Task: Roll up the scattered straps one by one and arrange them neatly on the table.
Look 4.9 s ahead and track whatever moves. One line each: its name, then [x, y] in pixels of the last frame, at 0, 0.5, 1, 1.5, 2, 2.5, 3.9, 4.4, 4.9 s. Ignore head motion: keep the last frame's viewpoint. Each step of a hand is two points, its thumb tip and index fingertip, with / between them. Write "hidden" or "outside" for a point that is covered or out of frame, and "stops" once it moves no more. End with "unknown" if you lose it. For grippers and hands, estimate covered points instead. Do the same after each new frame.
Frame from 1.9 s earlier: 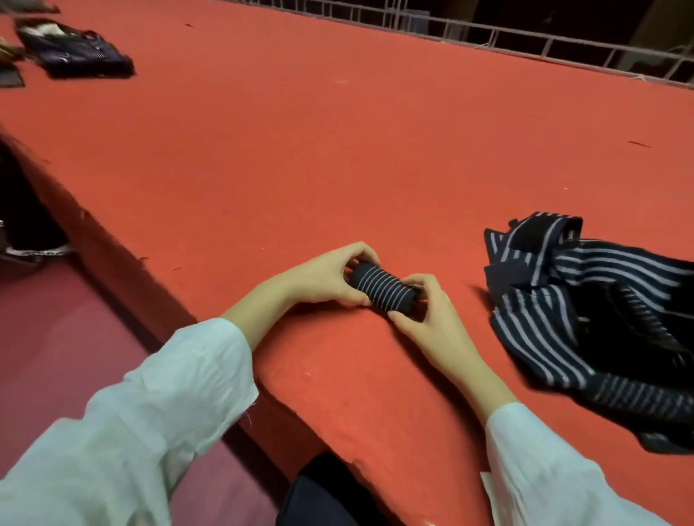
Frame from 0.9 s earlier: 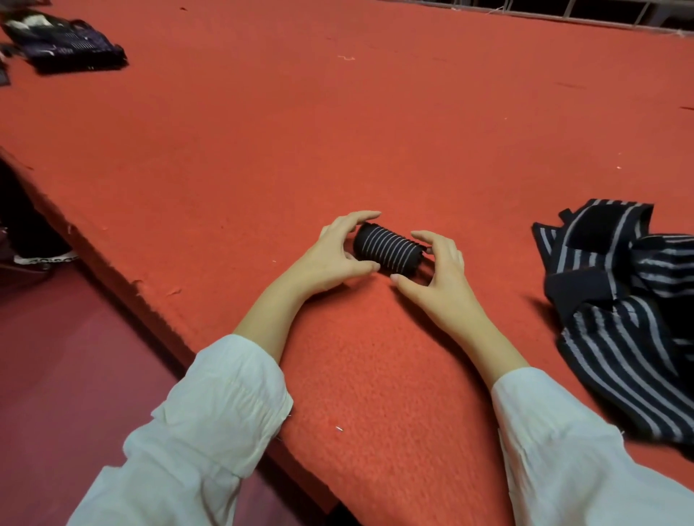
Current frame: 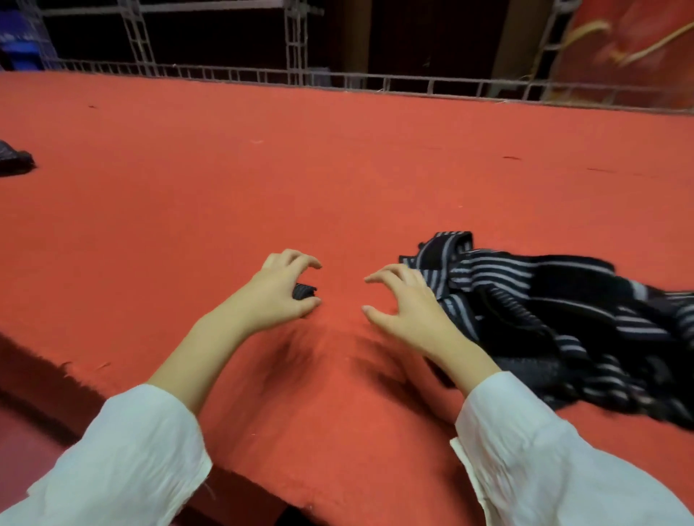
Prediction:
black pinstriped strap: hidden hidden hidden hidden [641, 399] [634, 404] [663, 407] [621, 401] [629, 417]
left hand: [319, 301]/[321, 266] [586, 373]/[596, 322] [693, 425]/outside outside [565, 407]/[563, 396] [629, 472]/[628, 454] [612, 429]/[629, 400] [641, 513]/[645, 455] [551, 400]/[573, 400]
right hand: [362, 306]/[363, 278] [688, 401]/[679, 360] outside outside outside [690, 509]/[670, 478] [647, 501]/[630, 415] outside outside

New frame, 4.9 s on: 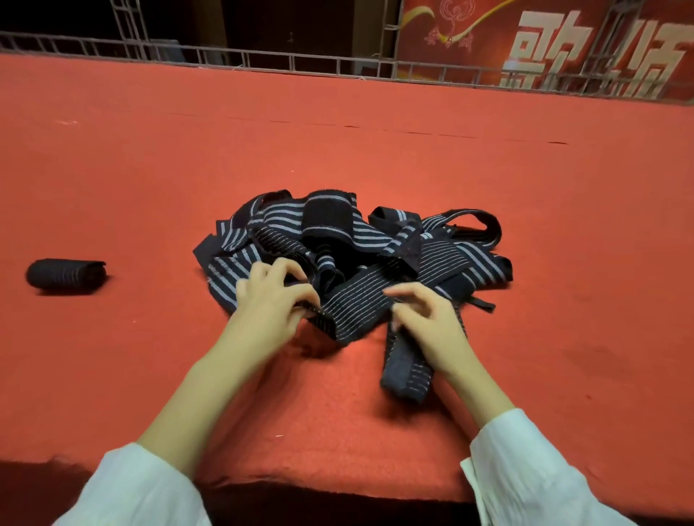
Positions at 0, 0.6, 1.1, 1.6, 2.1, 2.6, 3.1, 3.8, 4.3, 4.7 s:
black pinstriped strap with velcro patch: [408, 363] [394, 368] [396, 368] [395, 362] [393, 363] [395, 360] [405, 352] [408, 345] [390, 355] [416, 376]
black pinstriped strap: [356, 304] [335, 256] [326, 294] [348, 305] [341, 296] [349, 300] [344, 312] [291, 315] [325, 300] [330, 288]
left hand: [304, 307]/[316, 301] [338, 275]/[335, 245] [312, 255]/[308, 279] [372, 309]/[362, 312] [359, 296]/[330, 283] [359, 313]/[362, 291] [313, 327]/[325, 309] [255, 308]/[258, 284] [344, 289]/[349, 262] [301, 220]/[294, 183]
right hand: [392, 303]/[380, 299] [345, 324]/[350, 254] [369, 316]/[366, 278] [364, 294]/[376, 297] [377, 298]/[387, 305] [373, 292]/[379, 303] [410, 291]/[421, 289] [378, 282]/[385, 234] [339, 312]/[336, 269] [363, 337]/[379, 336]

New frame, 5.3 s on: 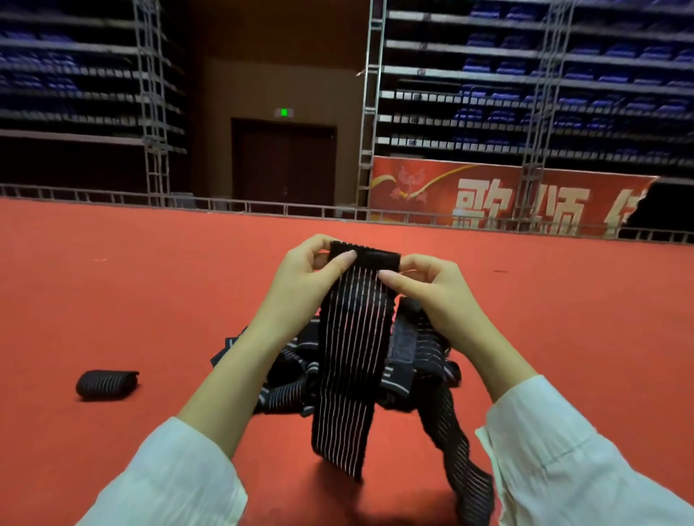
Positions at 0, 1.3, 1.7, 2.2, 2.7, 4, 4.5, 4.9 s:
black pinstriped strap with velcro patch: [434, 396] [399, 487] [419, 474] [426, 410] [423, 387] [353, 451] [353, 491] [354, 484]
black pinstriped strap: [352, 358] [353, 476] [351, 474] [362, 444] [362, 444] hidden hidden hidden
left hand: [351, 253]/[354, 255] [345, 412]/[338, 411] [345, 411]/[340, 403] [414, 362]/[417, 365] [409, 306]/[420, 303] [341, 322]/[340, 326] [342, 414]/[338, 417] [339, 412]/[337, 417]
right hand: [381, 276]/[381, 278] [365, 418]/[370, 425] [394, 400]/[401, 416] [435, 329]/[437, 331] [427, 307]/[420, 300] [369, 329]/[363, 329] [363, 421]/[366, 435] [367, 416]/[367, 417]

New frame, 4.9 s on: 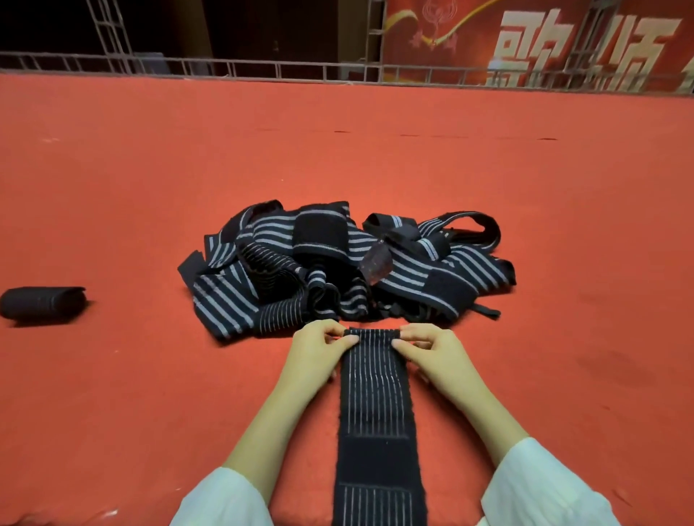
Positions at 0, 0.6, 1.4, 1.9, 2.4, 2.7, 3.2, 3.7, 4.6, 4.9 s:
black pinstriped strap with velcro patch: [378, 423] [378, 411] [379, 412] [379, 409] [380, 409] [381, 407] [380, 403] [379, 404] [380, 391] [382, 393]
left hand: [356, 335]/[353, 343] [361, 329]/[366, 337] [362, 323]/[364, 322] [370, 328]/[370, 325] [376, 332]/[376, 333] [368, 328]/[373, 322] [374, 338]/[377, 327] [376, 343]/[378, 330] [372, 334]/[373, 326] [375, 340]/[375, 329]
right hand: [393, 340]/[392, 340] [406, 317]/[393, 341] [393, 328]/[396, 329] [390, 332]/[388, 321] [388, 330]/[381, 330] [393, 331]/[390, 331] [396, 329]/[384, 324] [389, 334]/[382, 328] [393, 334]/[388, 321] [391, 331]/[378, 333]

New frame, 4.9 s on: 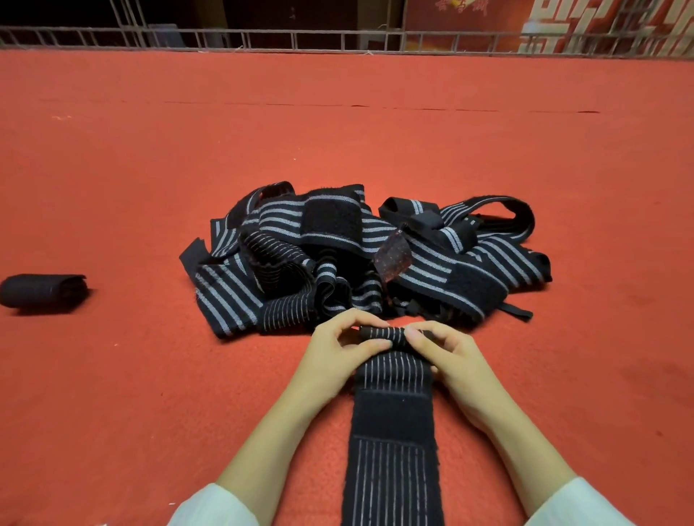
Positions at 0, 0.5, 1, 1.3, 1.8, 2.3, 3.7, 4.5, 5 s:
black pinstriped strap with velcro patch: [394, 401] [389, 385] [378, 380] [383, 380] [390, 385] [392, 379] [395, 370] [401, 366] [394, 361]
left hand: [388, 342]/[388, 329] [377, 325]/[377, 309] [360, 312]/[362, 298] [358, 310]/[359, 295] [379, 334]/[381, 316] [383, 333]/[384, 319] [381, 326]/[386, 317] [387, 326]/[379, 303] [386, 335]/[383, 309]
right hand: [406, 333]/[391, 334] [390, 347]/[402, 315] [389, 356]/[393, 358] [387, 370]/[410, 366] [404, 319]/[391, 322] [406, 337]/[398, 317] [405, 331]/[395, 318] [415, 336]/[416, 307] [413, 327]/[405, 305]

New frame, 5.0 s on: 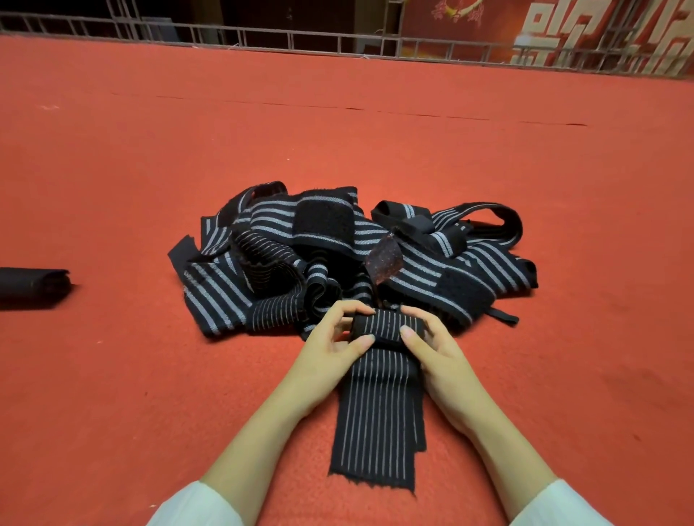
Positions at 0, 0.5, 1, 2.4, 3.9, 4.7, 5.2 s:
black pinstriped strap with velcro patch: [383, 363] [379, 357] [387, 352] [385, 330] outside stops
left hand: [375, 338]/[373, 311] [374, 339]/[370, 310] [375, 332]/[376, 305] [380, 345]/[370, 303] outside outside [225, 279]/[225, 229]
right hand: [402, 330]/[395, 309] [389, 349]/[393, 312] [401, 338]/[396, 318] [384, 356]/[396, 319] outside outside/[32, 280] [275, 286]/[286, 242]

